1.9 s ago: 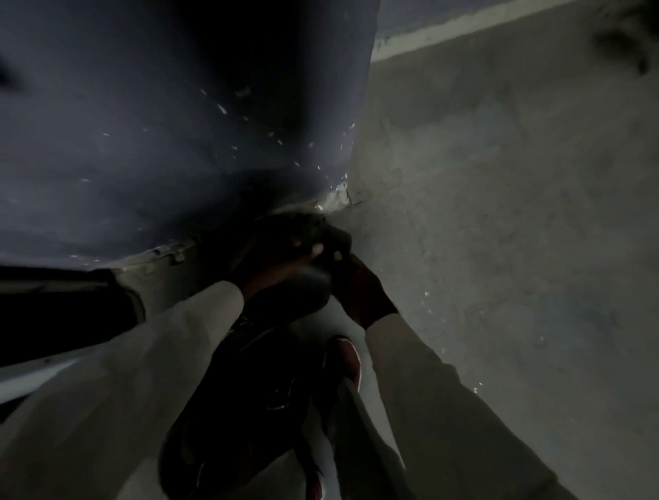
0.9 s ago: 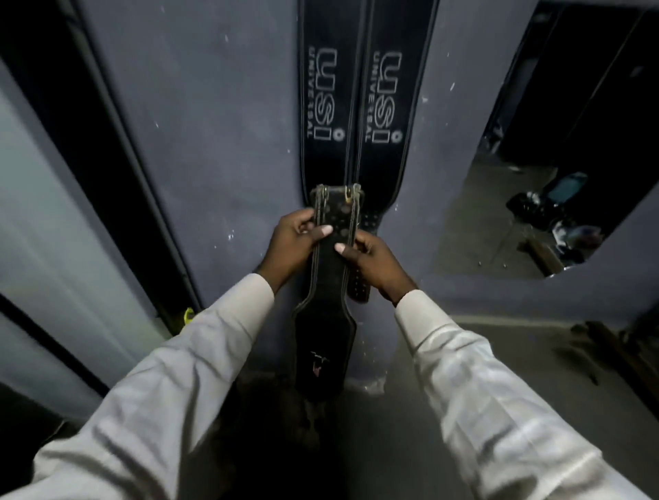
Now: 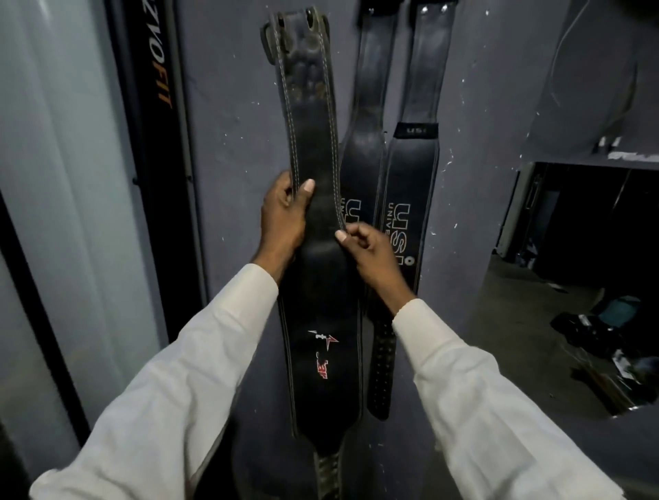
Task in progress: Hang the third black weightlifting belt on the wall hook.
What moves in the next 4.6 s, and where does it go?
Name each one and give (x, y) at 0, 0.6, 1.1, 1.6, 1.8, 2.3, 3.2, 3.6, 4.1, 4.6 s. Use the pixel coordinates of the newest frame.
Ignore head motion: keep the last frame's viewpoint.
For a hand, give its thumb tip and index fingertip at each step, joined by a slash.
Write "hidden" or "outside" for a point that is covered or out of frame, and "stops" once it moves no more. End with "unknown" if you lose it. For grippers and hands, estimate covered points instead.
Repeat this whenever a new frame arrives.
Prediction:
black leather weightlifting belt with red and white logo: (322, 325) (329, 300) (323, 292) (321, 289) (320, 284) (320, 278) (322, 280) (322, 294) (299, 294) (301, 288)
left hand: (311, 183)/(312, 176) (306, 173)/(305, 161) (294, 155)/(290, 147) (290, 154)/(285, 144) (287, 155)/(284, 143) (273, 148)/(270, 138) (290, 143)/(287, 130) (321, 202)/(324, 173) (293, 228)/(281, 203) (287, 289)/(282, 264)
right hand: (335, 236)/(335, 237) (329, 229)/(338, 225) (326, 261)/(337, 242) (331, 289)/(339, 266) (334, 310)/(340, 289) (340, 320)/(348, 300) (334, 275)/(343, 258) (347, 203)/(347, 194) (325, 187)/(326, 177) (325, 180)/(325, 174)

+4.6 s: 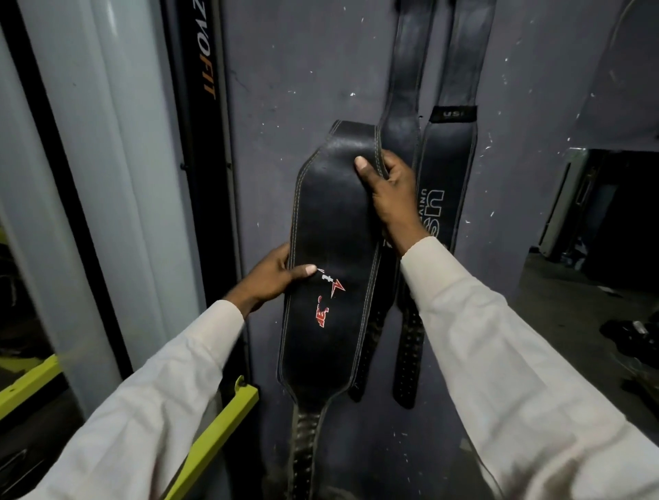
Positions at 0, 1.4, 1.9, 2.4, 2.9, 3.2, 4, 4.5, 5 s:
black leather weightlifting belt with red and white logo: (332, 268) (329, 294) (338, 348) (329, 360) (325, 299) (343, 218) (352, 165) (348, 179) (348, 186)
left hand: (318, 268)/(314, 246) (322, 161)/(322, 168) (324, 173)/(328, 188) (345, 195)/(324, 169) (354, 146)/(354, 113) (369, 65)/(364, 35) outside (361, 60)/(367, 42) (351, 134)/(340, 102)
right hand: (358, 163)/(357, 157) (345, 201)/(340, 194) (353, 199)/(356, 184) (356, 170)/(363, 156) (370, 123)/(382, 110) (379, 38)/(392, 27) outside (371, 54)/(385, 22) (359, 132)/(380, 119)

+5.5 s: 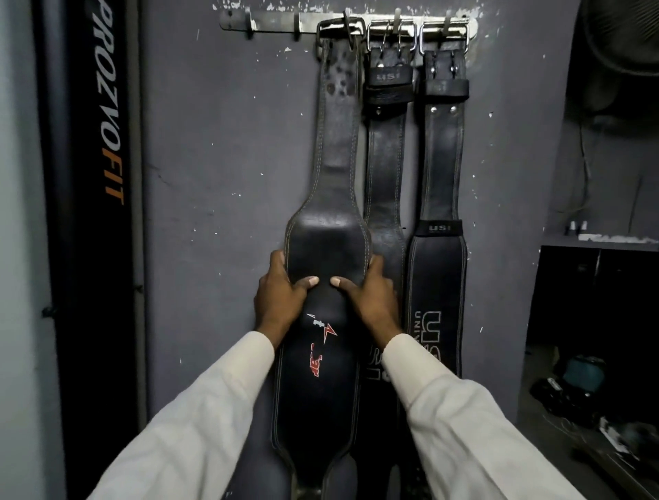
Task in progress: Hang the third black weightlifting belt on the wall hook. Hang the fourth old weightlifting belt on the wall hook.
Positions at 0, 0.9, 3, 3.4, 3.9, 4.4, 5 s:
black leather weightlifting belt with red and white logo: (322, 314) (334, 349) hidden hidden hidden (401, 348) (401, 348)
left hand: (316, 275)/(295, 259) (315, 351)/(298, 318) outside outside outside outside outside
right hand: (331, 278)/(362, 266) (323, 356)/(360, 331) outside outside outside outside outside

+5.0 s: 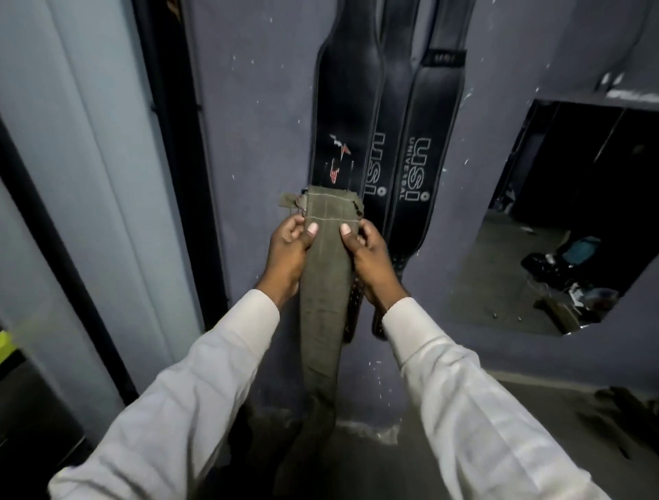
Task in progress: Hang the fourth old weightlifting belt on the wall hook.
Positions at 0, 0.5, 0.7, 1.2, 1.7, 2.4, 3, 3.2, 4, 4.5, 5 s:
worn olive green weightlifting belt: (322, 335) (340, 295) (333, 292) (331, 286) (338, 264) (347, 252) (350, 240) (351, 230) (358, 250) (364, 244) (363, 243)
left hand: (316, 227)/(318, 224) (328, 160)/(326, 160) (322, 155)/(319, 146) (300, 139)/(297, 130) (304, 115)/(299, 105) (305, 76)/(296, 58) (357, 78)/(364, 67) (371, 157)/(374, 142) (353, 235)/(354, 228) (345, 293)/(351, 278) (339, 298)/(346, 295)
right hand: (339, 224)/(343, 233) (354, 173)/(355, 178) (341, 173)/(342, 172) (333, 206)/(337, 210) (347, 216)/(358, 226) (355, 232)/(361, 240) (373, 111)/(376, 98) (394, 105)/(399, 91) (424, 98)/(431, 86) (445, 96)/(449, 85) (430, 89)/(437, 72)

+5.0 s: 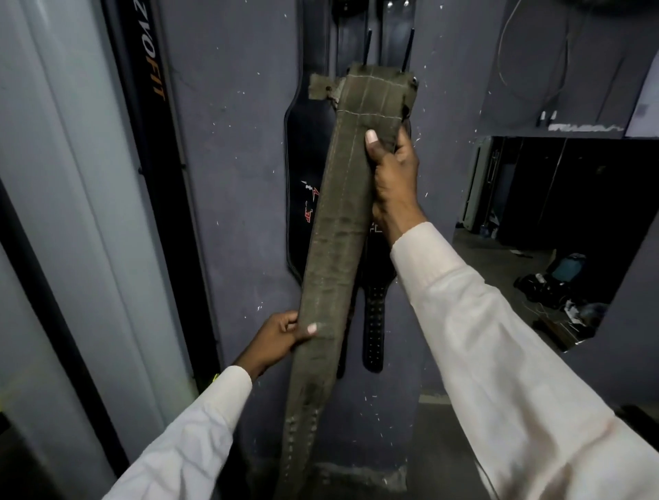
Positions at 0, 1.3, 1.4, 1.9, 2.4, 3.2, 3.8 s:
worn olive green weightlifting belt: (332, 273) (323, 331) (312, 336) (272, 317) (271, 213) (274, 114) (273, 129)
left hand: (313, 327)/(319, 323) (312, 187)/(314, 179) (303, 186)/(306, 183) (250, 169)/(254, 182) (257, 76)/(249, 71) outside outside
right hand: (365, 141)/(369, 128) (347, 180)/(343, 155) (342, 196)/(332, 162) (278, 168)/(277, 161) (281, 91)/(280, 72) outside outside

